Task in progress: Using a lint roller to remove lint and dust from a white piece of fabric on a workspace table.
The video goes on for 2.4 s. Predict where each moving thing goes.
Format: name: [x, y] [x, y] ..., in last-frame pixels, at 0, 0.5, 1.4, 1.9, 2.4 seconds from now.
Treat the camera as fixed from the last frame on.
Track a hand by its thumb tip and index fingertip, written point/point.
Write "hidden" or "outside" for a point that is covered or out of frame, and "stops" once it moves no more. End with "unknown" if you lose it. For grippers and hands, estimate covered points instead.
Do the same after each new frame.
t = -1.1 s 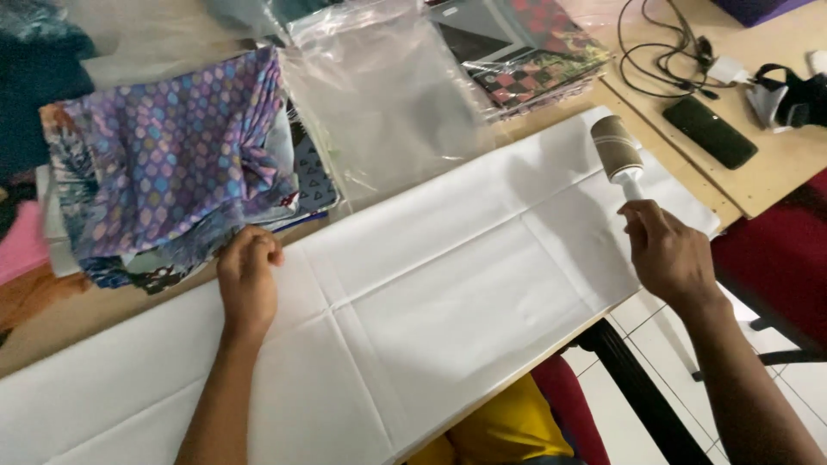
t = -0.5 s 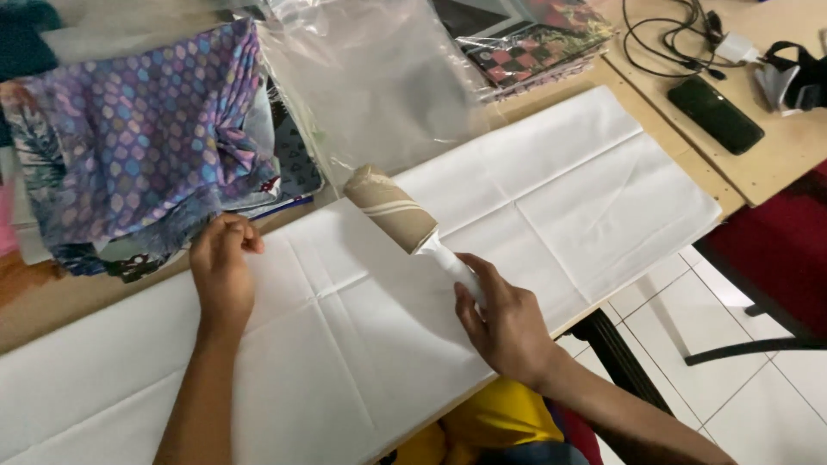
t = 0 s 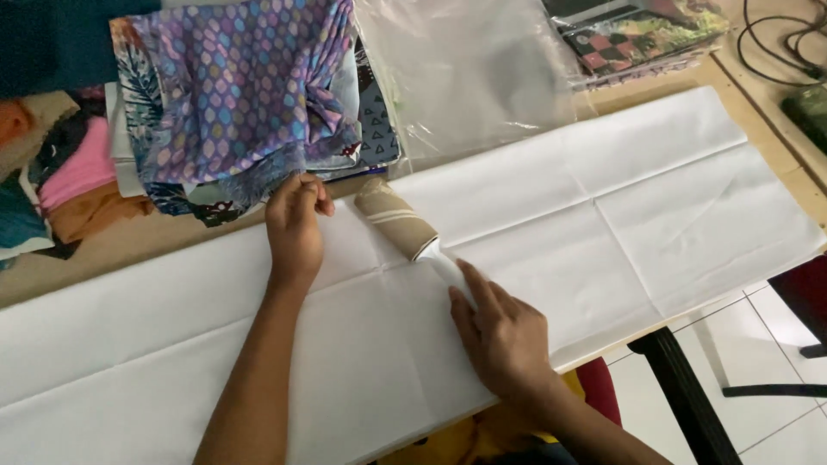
lint roller with brown roll and white handle: [416, 239] [606, 184] [437, 241] [637, 162] [756, 122]
right hand: [453, 298]/[459, 259] [639, 234]/[647, 216] [485, 290]/[488, 259] [675, 213]/[688, 199] [780, 167]/[775, 185]

